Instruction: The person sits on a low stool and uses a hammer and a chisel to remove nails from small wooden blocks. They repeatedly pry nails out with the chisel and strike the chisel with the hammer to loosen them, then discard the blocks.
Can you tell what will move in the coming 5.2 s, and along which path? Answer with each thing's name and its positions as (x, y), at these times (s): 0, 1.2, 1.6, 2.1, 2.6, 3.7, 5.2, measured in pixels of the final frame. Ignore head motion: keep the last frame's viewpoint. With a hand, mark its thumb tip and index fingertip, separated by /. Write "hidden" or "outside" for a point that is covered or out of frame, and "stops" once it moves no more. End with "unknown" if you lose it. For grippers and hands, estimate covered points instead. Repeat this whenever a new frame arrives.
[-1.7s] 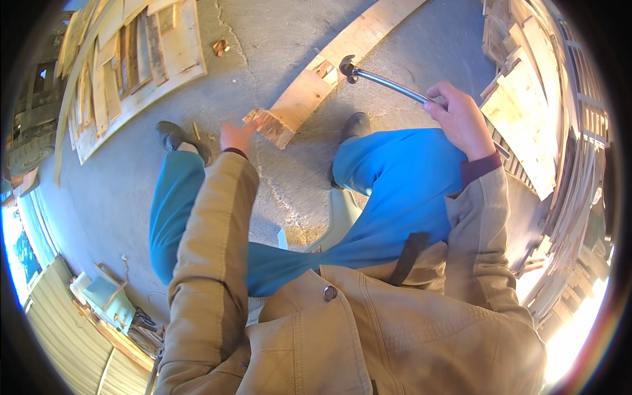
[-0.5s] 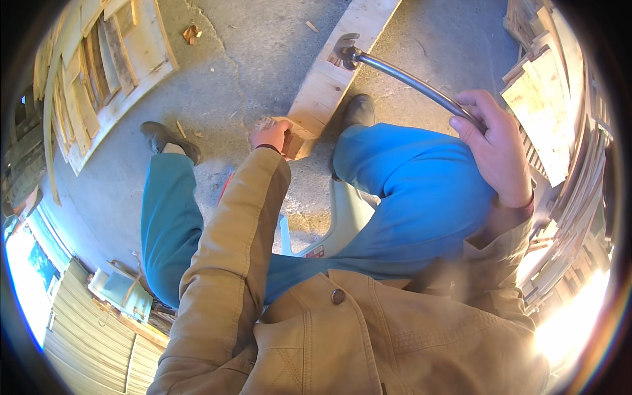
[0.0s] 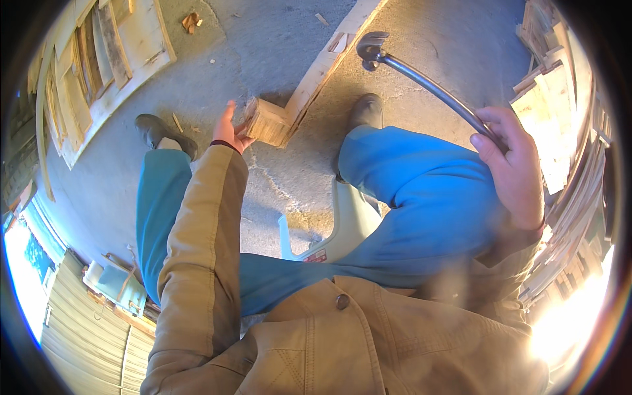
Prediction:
steel claw hammer: (434, 88) (427, 86) (426, 88) (427, 86) (429, 87) (393, 57) (230, 120)
long wooden plank with end block: (334, 51) (357, 54) (345, 49) (344, 46) (320, 9) stops
left hand: (231, 103)/(237, 112) (259, 112)/(259, 109) (265, 119)/(254, 107) (265, 122)/(252, 114) (232, 105)/(231, 104) (173, 164)/(162, 149) (209, 226)/(195, 213)
right hand: (476, 137)/(482, 116) (474, 138)/(477, 118) (473, 140)/(477, 119) (474, 138)/(479, 118) (475, 141)/(480, 120) (466, 134)/(476, 103) (262, 141)/(279, 156)

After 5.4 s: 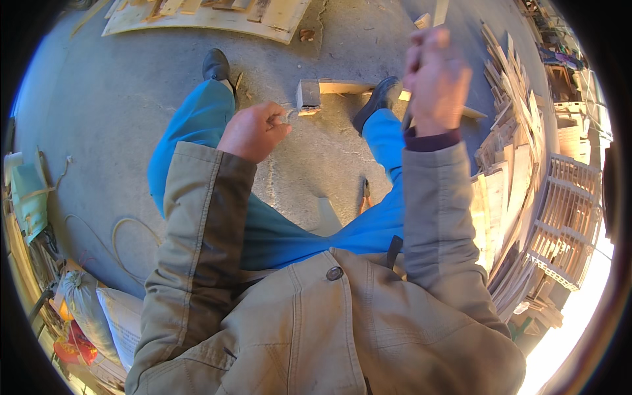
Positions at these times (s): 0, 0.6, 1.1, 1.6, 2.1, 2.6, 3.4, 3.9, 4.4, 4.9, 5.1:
steel claw hammer: (413, 89) (339, 85) (367, 65) (391, 95) (381, 106) (373, 111) (369, 102) (400, 113) (360, 126) (348, 122) (345, 120)
left hand: (286, 129)/(278, 116) (284, 126)/(278, 114) (278, 110)/(266, 94) (293, 80)/(288, 58) (294, 76)/(293, 67) (295, 109)/(298, 105) (275, 90)/(268, 84) (161, 66)/(157, 63) (209, 162)/(202, 162) (209, 163)/(203, 164) (203, 163)/(197, 164)
right hand: (437, 34)/(412, 47) (350, 115)/(353, 128) (376, 99)/(366, 116) (392, 121)/(380, 134) (378, 126)/(371, 136) (367, 127)/(364, 139) (358, 123)/(358, 130) (383, 140)/(383, 145) (355, 153)/(357, 157) (346, 151)/(348, 156) (344, 151)/(346, 157)

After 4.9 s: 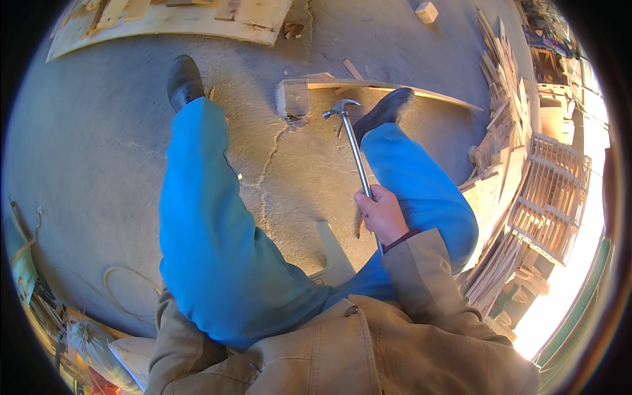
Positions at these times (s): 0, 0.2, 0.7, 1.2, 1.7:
steel claw hammer: (357, 158) (354, 156) (372, 153) (395, 169) (492, 130)
red chisel: hidden hidden (102, 199) (168, 187) (273, 57)
left hand: (188, 192)/(181, 192) (181, 193)/(174, 193) (87, 204)/(91, 203) (131, 163)/(146, 142) (283, 41)/(276, 39)
right hand: (357, 196)/(358, 200) (354, 197)/(356, 201) (362, 198)/(364, 201) (377, 199)/(378, 204) (468, 168)/(463, 168)

